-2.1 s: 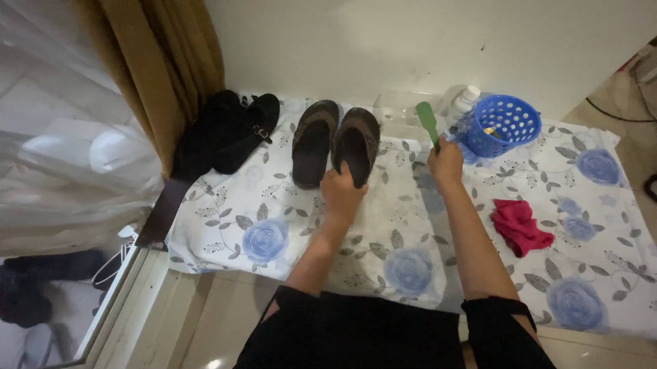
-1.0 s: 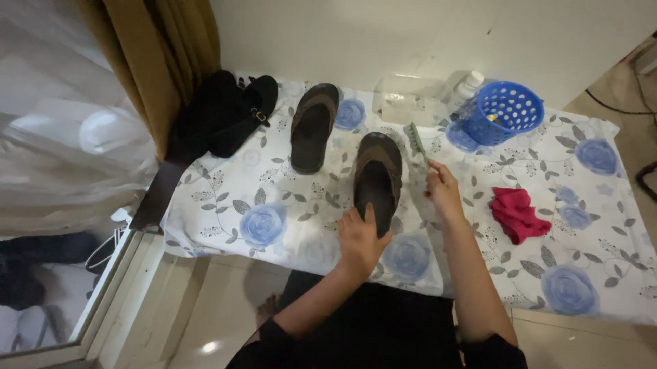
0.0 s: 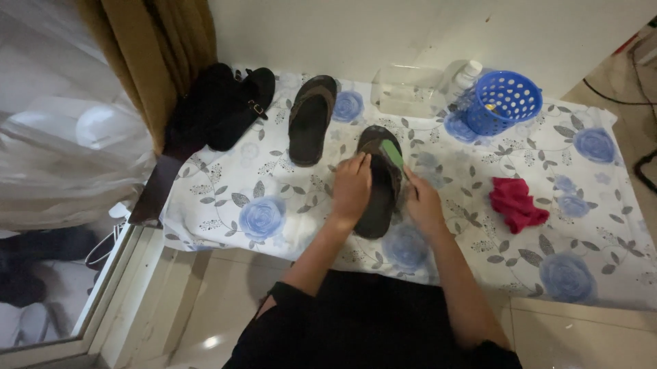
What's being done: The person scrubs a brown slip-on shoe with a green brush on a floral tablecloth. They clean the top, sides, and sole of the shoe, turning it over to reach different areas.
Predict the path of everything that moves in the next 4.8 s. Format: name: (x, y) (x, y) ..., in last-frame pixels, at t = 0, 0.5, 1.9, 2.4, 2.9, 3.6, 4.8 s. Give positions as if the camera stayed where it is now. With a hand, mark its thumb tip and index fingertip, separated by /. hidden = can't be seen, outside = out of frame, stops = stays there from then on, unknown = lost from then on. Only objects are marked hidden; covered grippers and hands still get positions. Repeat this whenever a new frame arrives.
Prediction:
green scrub brush: (398, 162) (404, 176) (396, 171) (392, 171) (391, 166) (405, 204) (400, 193)
left hand: (369, 171)/(370, 156) (360, 166)/(366, 156) stops
right hand: (411, 185)/(405, 163) (415, 205)/(411, 183) (406, 199)/(402, 179) (401, 202)/(396, 177) (401, 199)/(393, 175) (413, 243)/(407, 212) (397, 233)/(402, 201)

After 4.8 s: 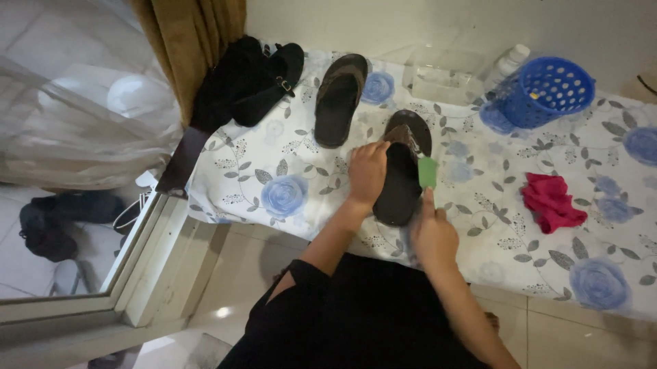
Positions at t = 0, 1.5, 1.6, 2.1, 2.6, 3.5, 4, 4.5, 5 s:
green scrub brush: (428, 181) (425, 162) (425, 161) (426, 167) (430, 163) (398, 146) stops
right hand: (421, 223)/(429, 190) (435, 195)/(430, 169) (434, 193)/(429, 167) (437, 203)/(431, 176) (441, 195)/(436, 173) (402, 166)/(400, 158) (404, 172)/(402, 169) (406, 173)/(406, 175) (402, 168)/(402, 168)

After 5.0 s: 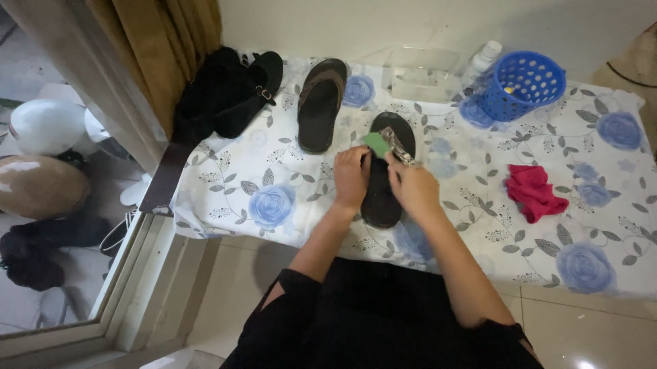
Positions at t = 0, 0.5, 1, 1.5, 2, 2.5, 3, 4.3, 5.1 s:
green scrub brush: (383, 151) (396, 148) (393, 148) (388, 147) (408, 156) (409, 151) (403, 142) (412, 176) (410, 177)
right hand: (388, 171)/(388, 170) (400, 167)/(401, 166) (395, 167)/(394, 164) (392, 165)/(390, 160) (413, 177)/(408, 161) (417, 170)/(410, 160) (411, 160)/(407, 148) (417, 201)/(416, 187) (413, 203)/(412, 189)

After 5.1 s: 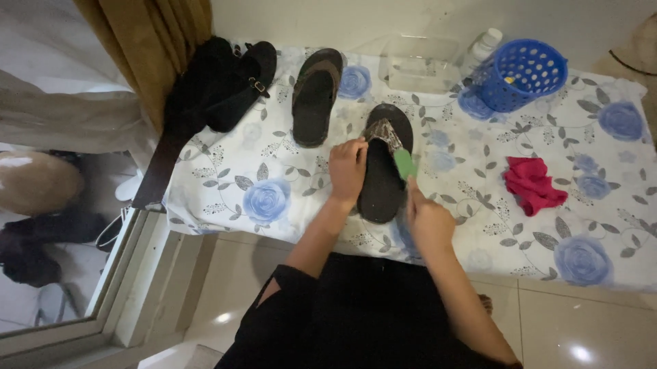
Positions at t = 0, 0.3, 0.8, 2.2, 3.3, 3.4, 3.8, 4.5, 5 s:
green scrub brush: (407, 172) (402, 162) (398, 162) (417, 181) (405, 171) (400, 161) (403, 177) (396, 163) (404, 159)
right hand: (410, 199)/(409, 185) (405, 187)/(404, 172) (399, 188)/(401, 166) (417, 210)/(418, 192) (406, 202)/(408, 177) (404, 189)/(401, 167) (406, 209)/(406, 183) (400, 196)/(399, 169) (409, 189)/(409, 164)

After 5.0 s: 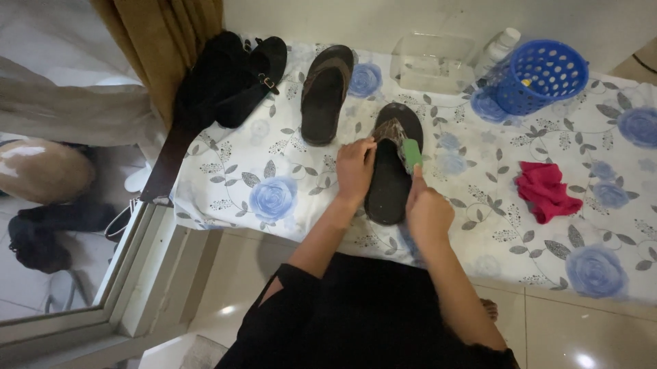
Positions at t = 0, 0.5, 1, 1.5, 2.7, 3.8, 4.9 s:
green scrub brush: (414, 161) (426, 169) (423, 177) (416, 171) (409, 167) (414, 177) (416, 175)
left hand: (375, 146)/(375, 145) (394, 158)/(382, 149) (407, 217)/(397, 199) (400, 221)/(401, 202) (403, 220)/(400, 205) stops
right hand: (417, 192)/(418, 166) (423, 197)/(428, 174) (420, 205)/(424, 185) (415, 195)/(417, 184) (413, 192)/(409, 176) (418, 207)/(417, 188) (422, 206)/(417, 183)

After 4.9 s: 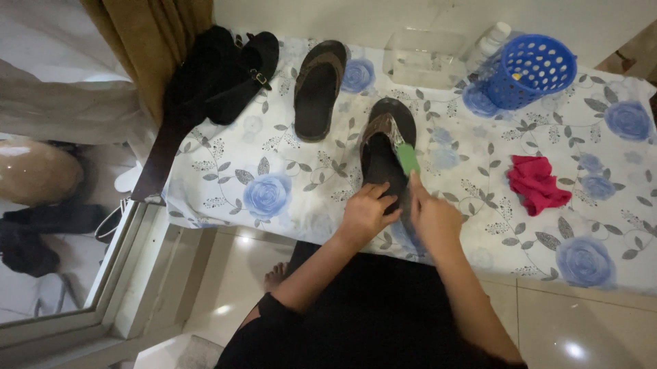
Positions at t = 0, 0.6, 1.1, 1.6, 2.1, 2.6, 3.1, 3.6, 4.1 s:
green scrub brush: (411, 167) (410, 171) (406, 161) (404, 153) (403, 156) (406, 167) (406, 167) (408, 166) (416, 171)
right hand: (417, 197)/(412, 175) (413, 201)/(412, 178) (410, 190)/(410, 166) (407, 180)/(407, 154) (406, 183)/(404, 160) (410, 195)/(408, 170) (408, 195)/(408, 171) (404, 193)/(409, 181) (420, 198)/(415, 182)

